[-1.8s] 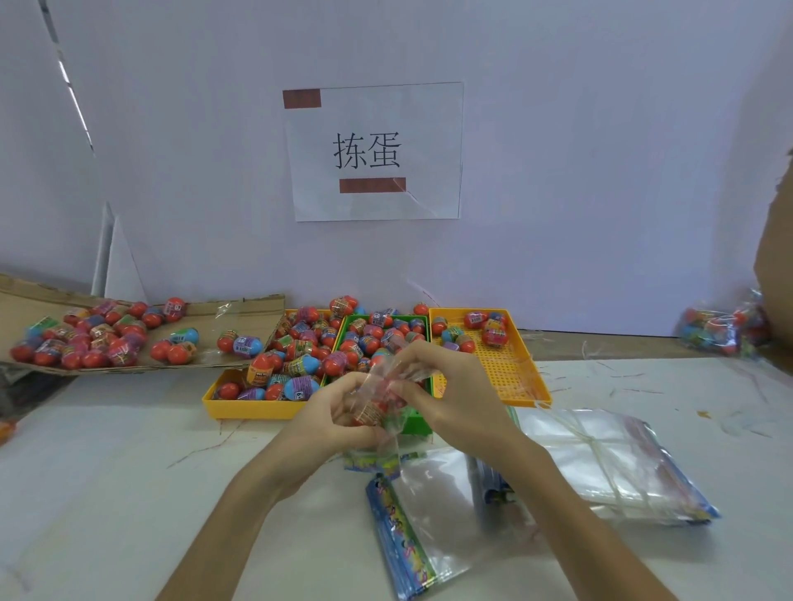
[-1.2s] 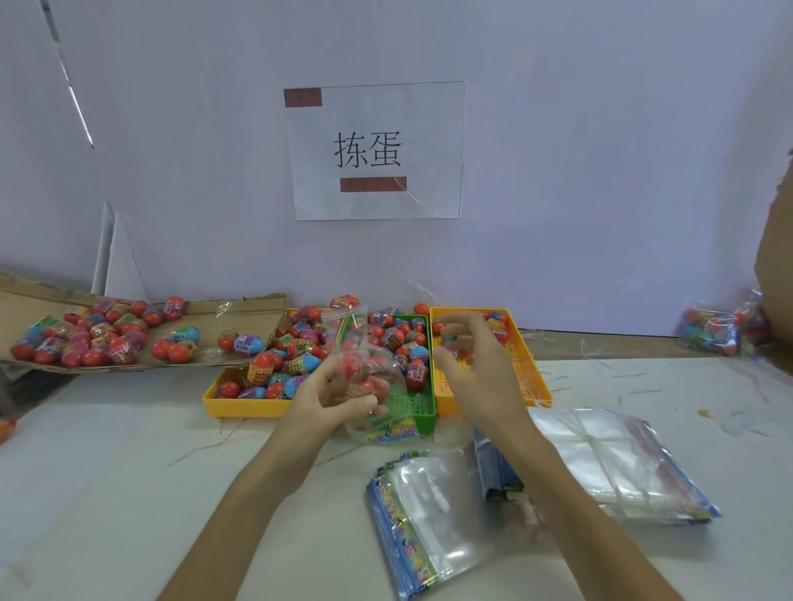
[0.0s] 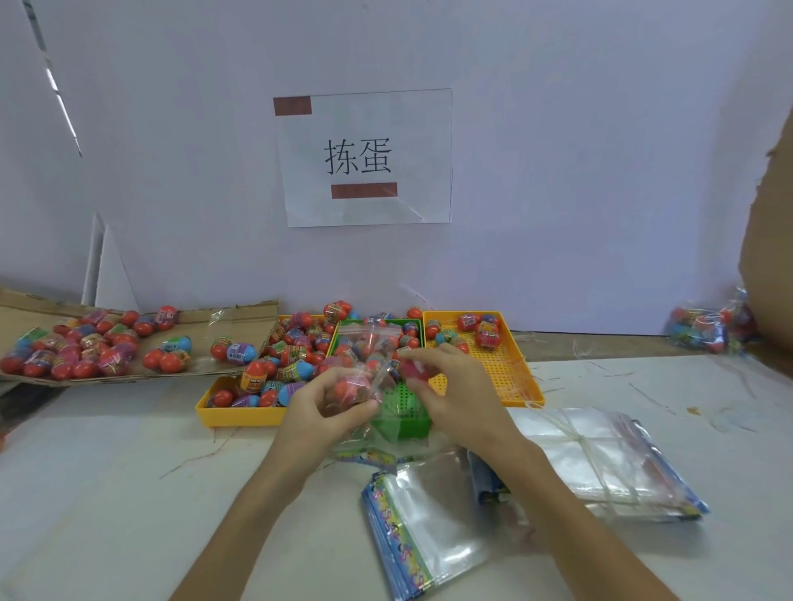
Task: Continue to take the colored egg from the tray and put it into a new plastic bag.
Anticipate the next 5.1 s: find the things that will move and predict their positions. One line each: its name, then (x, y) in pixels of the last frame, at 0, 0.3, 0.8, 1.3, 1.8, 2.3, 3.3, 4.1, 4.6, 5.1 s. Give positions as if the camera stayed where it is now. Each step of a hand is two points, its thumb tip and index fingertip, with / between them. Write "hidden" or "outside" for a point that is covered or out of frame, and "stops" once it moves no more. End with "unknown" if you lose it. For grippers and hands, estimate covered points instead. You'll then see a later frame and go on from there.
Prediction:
clear plastic bag with colorful header: (363, 399) (370, 412) (362, 417) (345, 394) (332, 389) (340, 385) (351, 397) (349, 408) (348, 417) (362, 378)
red egg with pink wrapper: (413, 368) (399, 348) (384, 391) hidden hidden hidden hidden hidden hidden hidden
red egg with green printed wrapper: hidden hidden hidden (380, 375) (380, 375) (387, 376) (367, 347) (355, 383) hidden hidden
left hand: (378, 406)/(372, 381) (393, 421)/(381, 391) (390, 402)/(377, 386) (351, 376)/(348, 359) (339, 363)/(331, 353) (357, 385)/(344, 363) (362, 382)/(366, 362) (366, 384)/(366, 375) (351, 378)/(361, 377) (369, 385)/(358, 368)
right hand: (407, 376)/(397, 349) (409, 358)/(396, 332) (404, 374)/(372, 355) (444, 362)/(430, 340) (370, 390)/(360, 350) (383, 387)/(372, 366) (380, 352)/(370, 334) (356, 384)/(351, 365) (356, 397)/(361, 395) (382, 349)/(379, 337)

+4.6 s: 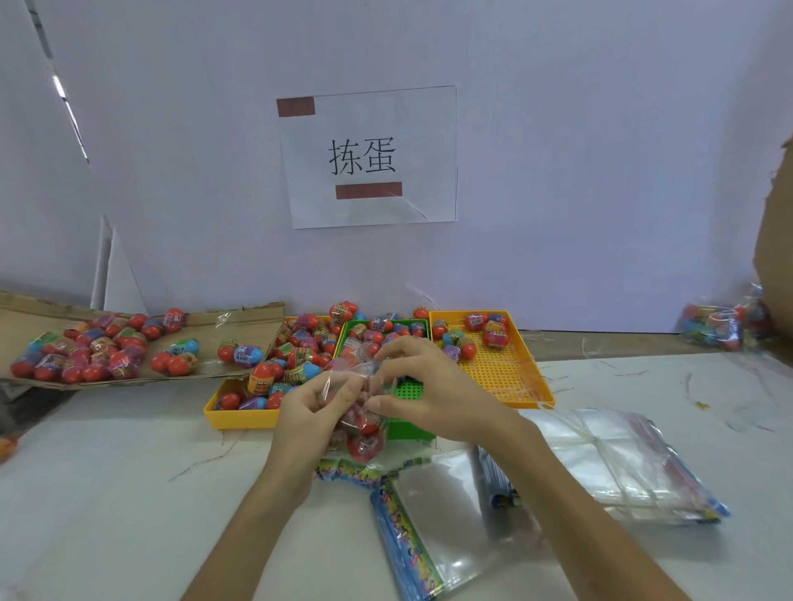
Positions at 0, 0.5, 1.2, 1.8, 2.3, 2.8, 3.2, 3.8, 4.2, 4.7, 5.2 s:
clear plastic bag with colorful header: (356, 419) (369, 379) (340, 392) (328, 400) (337, 355) (334, 362) (341, 392) (367, 379) (360, 383) (354, 387) (362, 407)
left hand: (358, 380)/(369, 379) (376, 387)/(365, 370) (295, 350)/(314, 344) (273, 350)/(283, 350) (278, 350)/(297, 335) (266, 355)/(281, 341) (304, 361)/(326, 356) (332, 361)/(329, 331) (348, 372)/(344, 343) (352, 370)/(342, 336) (365, 375)/(372, 365)
right hand: (364, 399)/(368, 397) (389, 351)/(386, 338) (378, 367)/(377, 372) (368, 369)/(371, 377) (385, 362)/(387, 377) (387, 382)/(389, 379) (350, 391)/(356, 345) (384, 343)/(374, 344) (383, 342)/(378, 346) (372, 360)/(377, 360) (359, 358)/(361, 355)

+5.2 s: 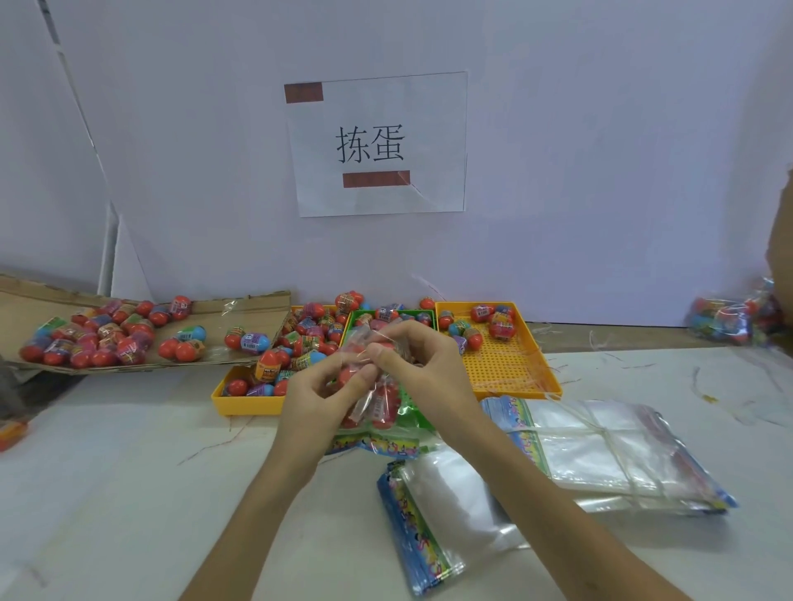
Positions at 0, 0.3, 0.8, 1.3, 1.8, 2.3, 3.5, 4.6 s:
clear plastic bag with colorful header: (370, 394) (374, 385) (373, 359) (367, 369) (367, 375) (360, 365) (322, 385) (339, 373)
left hand: (373, 362)/(380, 353) (354, 358)/(367, 344) (353, 360)/(360, 335) (348, 364)/(349, 335) (367, 366)/(377, 352) (354, 355)/(366, 345) (283, 349)/(281, 348) (288, 336)/(291, 365)
right hand: (368, 346)/(370, 342) (386, 336)/(384, 319) (392, 333)/(405, 340) (374, 343)/(374, 332) (376, 338)/(377, 322) (376, 345)/(388, 353) (370, 384)/(382, 388) (371, 417)/(374, 429)

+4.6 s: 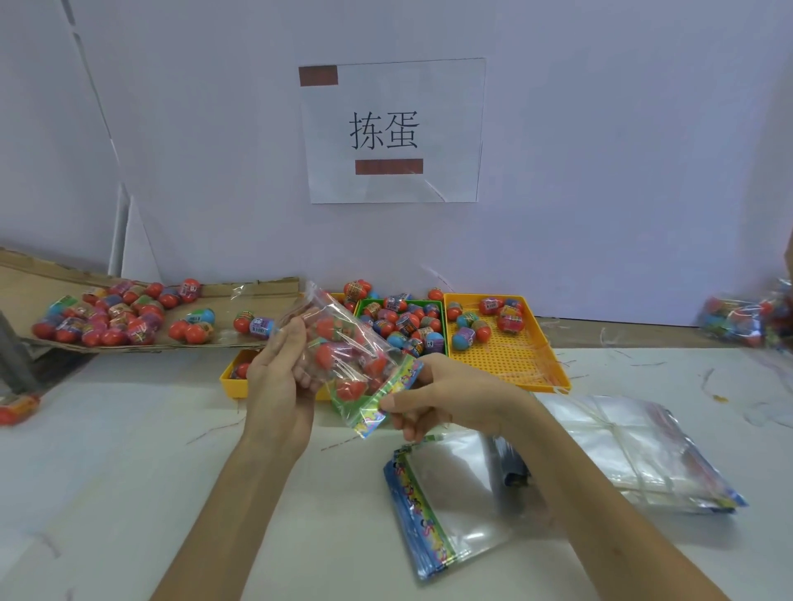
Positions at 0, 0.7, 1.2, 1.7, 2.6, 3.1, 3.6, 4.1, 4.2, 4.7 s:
clear plastic bag with colorful header: (349, 359) (339, 352) (342, 354) (344, 382) (374, 378) (386, 389) (372, 384) (365, 376) (366, 379) (363, 396)
left hand: (299, 321)/(302, 349) (288, 318)/(305, 315) (291, 318)/(314, 306) (326, 321)/(347, 310) (372, 353)/(380, 340) (334, 332)/(356, 334) (338, 334)/(351, 330) (315, 328)/(338, 331) (318, 328)/(341, 333) (324, 332)/(342, 332)
right hand: (379, 403)/(383, 416) (349, 410)/(370, 437) (396, 342)/(393, 348) (368, 379)/(367, 341) (389, 332)/(387, 340) (403, 328)/(397, 337) (384, 340)/(395, 331) (391, 343)/(395, 345) (392, 343)/(395, 344) (402, 341)/(412, 334)

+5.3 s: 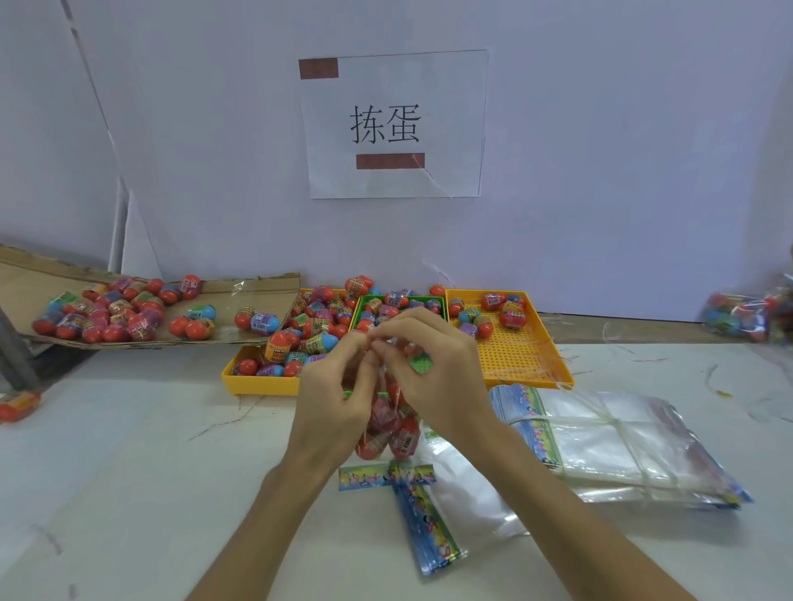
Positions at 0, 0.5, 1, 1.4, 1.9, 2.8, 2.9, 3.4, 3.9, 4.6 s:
clear plastic bag with colorful header: (387, 424) (389, 425) (393, 433) (389, 420) (386, 424) (391, 425) (390, 422) (339, 386) (345, 386) (350, 385)
left hand: (379, 349)/(394, 345) (372, 351)/(389, 358) (377, 355)/(390, 368) (371, 346)/(385, 366) (371, 347)/(383, 360) (380, 355)/(387, 368) (369, 352)/(382, 369) (269, 330)/(299, 339) (278, 332)/(308, 340) (284, 331)/(314, 341)
right hand: (381, 337)/(375, 331) (382, 341)/(377, 335) (385, 342)/(385, 350) (402, 324)/(402, 327) (385, 340)/(383, 336) (399, 335)/(401, 344) (421, 323)/(425, 332) (527, 274)/(523, 279) (548, 289)/(521, 273) (537, 292)/(545, 264)

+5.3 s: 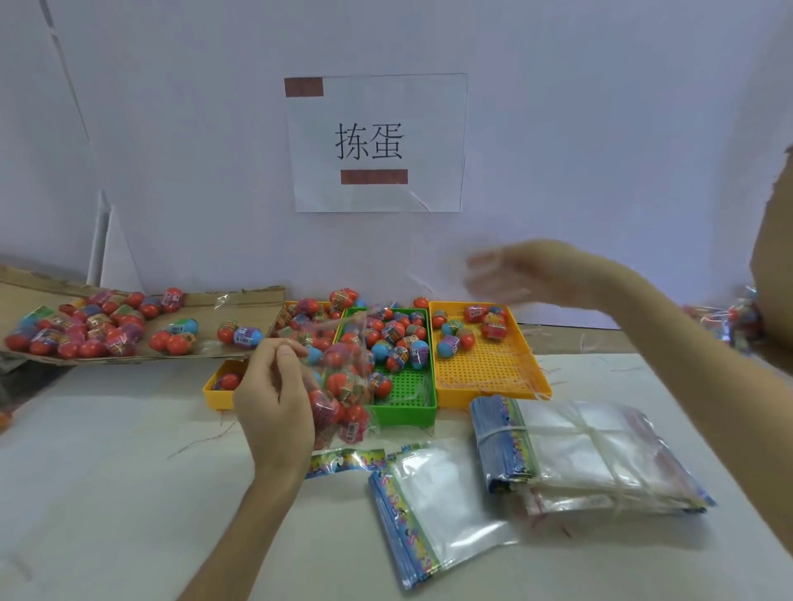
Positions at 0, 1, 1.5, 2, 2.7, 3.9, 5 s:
clear plastic bag with colorful header: (338, 401) (376, 396) (384, 389) (385, 391) (393, 388) (392, 398) (377, 406)
left hand: (283, 348)/(310, 359) (323, 345)/(340, 329) (231, 340)/(265, 331) (171, 343)/(226, 316) (355, 375)/(368, 352) (344, 374)/(351, 376) (338, 373)/(346, 380)
right hand: (506, 280)/(482, 287) (409, 353)/(400, 360) (412, 351)/(403, 359) (411, 353)/(402, 362) (426, 341)/(415, 346) (419, 351)/(407, 341) (415, 357)/(399, 361)

